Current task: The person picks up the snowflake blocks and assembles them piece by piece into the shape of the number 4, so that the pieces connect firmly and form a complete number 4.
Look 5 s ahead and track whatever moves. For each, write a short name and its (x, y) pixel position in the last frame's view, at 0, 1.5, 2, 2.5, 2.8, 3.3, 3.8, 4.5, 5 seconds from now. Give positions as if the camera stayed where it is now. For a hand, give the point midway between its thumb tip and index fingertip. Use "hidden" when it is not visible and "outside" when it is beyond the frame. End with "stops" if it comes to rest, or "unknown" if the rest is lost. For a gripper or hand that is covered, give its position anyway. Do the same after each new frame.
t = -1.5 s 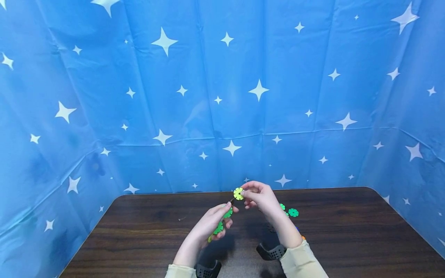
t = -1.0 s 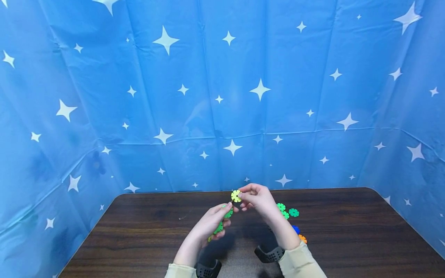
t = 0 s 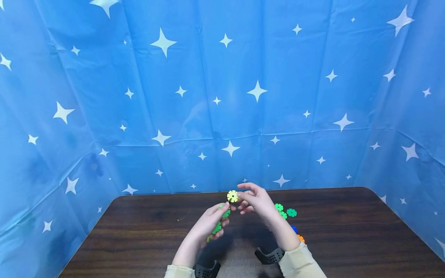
right hand: (232, 187) (289, 230) stops

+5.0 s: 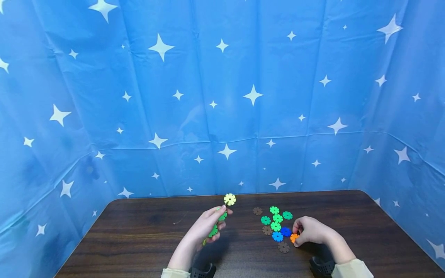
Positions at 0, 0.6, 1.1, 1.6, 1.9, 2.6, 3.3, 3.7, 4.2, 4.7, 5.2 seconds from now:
multicolored snowflake block assembly: (218, 223) (217, 223) (217, 223) (218, 223) (219, 223) (218, 223) (218, 224) (219, 229) (217, 211) (211, 185) (207, 188)
yellow snowflake block: (229, 199) (228, 199) (228, 199) (230, 199) (230, 200) (230, 201) (230, 202) (236, 212) (239, 205) (229, 194) (216, 206)
orange snowflake block: (295, 239) (283, 221) (244, 189) (237, 190) (236, 191) (235, 192) (234, 193) (242, 205) (246, 201) (236, 197) (220, 215)
left hand: (224, 204) (223, 204) (223, 203) (223, 204) (224, 204) (223, 205) (223, 205) (224, 210) (197, 190) (202, 184) (206, 183)
right hand: (285, 232) (270, 212) (239, 182) (232, 184) (232, 185) (230, 186) (229, 188) (234, 200) (237, 198) (228, 192) (217, 209)

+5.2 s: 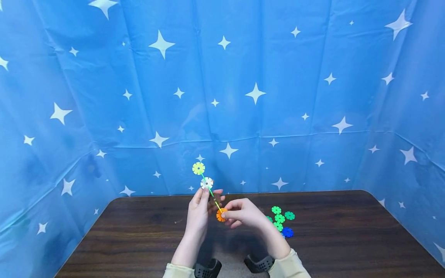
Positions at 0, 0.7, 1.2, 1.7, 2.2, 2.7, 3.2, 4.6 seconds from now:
yellow snowflake block: (218, 206) (209, 213) (207, 213) (207, 213) (207, 213) (208, 214) (210, 215) (212, 216)
orange snowflake block: (222, 215) (211, 224) (208, 223) (208, 224) (209, 224) (210, 224) (211, 226) (213, 227)
brown snowflake block: hidden hidden hidden (284, 246) (284, 246) (284, 247) (264, 223) (219, 216)
right hand: (218, 209) (213, 218) (251, 221) (276, 236) (276, 240) (276, 240) (254, 218) (217, 207)

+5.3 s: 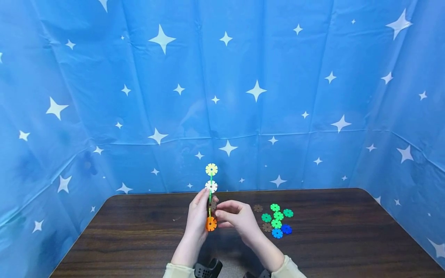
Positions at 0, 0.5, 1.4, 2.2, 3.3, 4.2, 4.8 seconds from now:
dark blue snowflake block: (286, 229) (286, 229) (286, 229) (286, 229) (285, 229) (283, 223) (240, 202)
right hand: (212, 204) (210, 206) (210, 208) (246, 197) (276, 222) (272, 213) (234, 194)

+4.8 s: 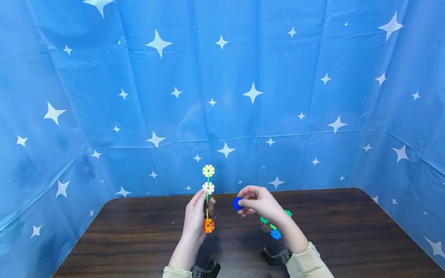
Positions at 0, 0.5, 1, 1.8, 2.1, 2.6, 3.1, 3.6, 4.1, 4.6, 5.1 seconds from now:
dark blue snowflake block: (238, 204) (224, 205) (221, 208) (218, 210) stops
right hand: (232, 195) (220, 198) (218, 201) (216, 202) (215, 203) (215, 204) (222, 198) (256, 196) (273, 200) (276, 206) (276, 209)

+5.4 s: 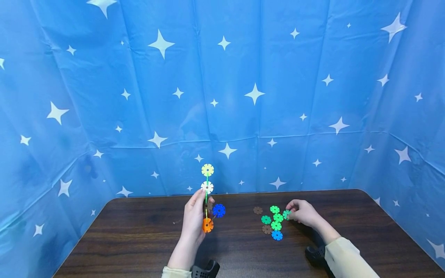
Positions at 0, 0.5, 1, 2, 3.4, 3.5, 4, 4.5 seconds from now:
dark green snowflake block: (287, 215) (272, 204) (244, 197) (228, 199) (221, 202) stops
right hand: (277, 207) (263, 196) (239, 190) (223, 192) (217, 192) stops

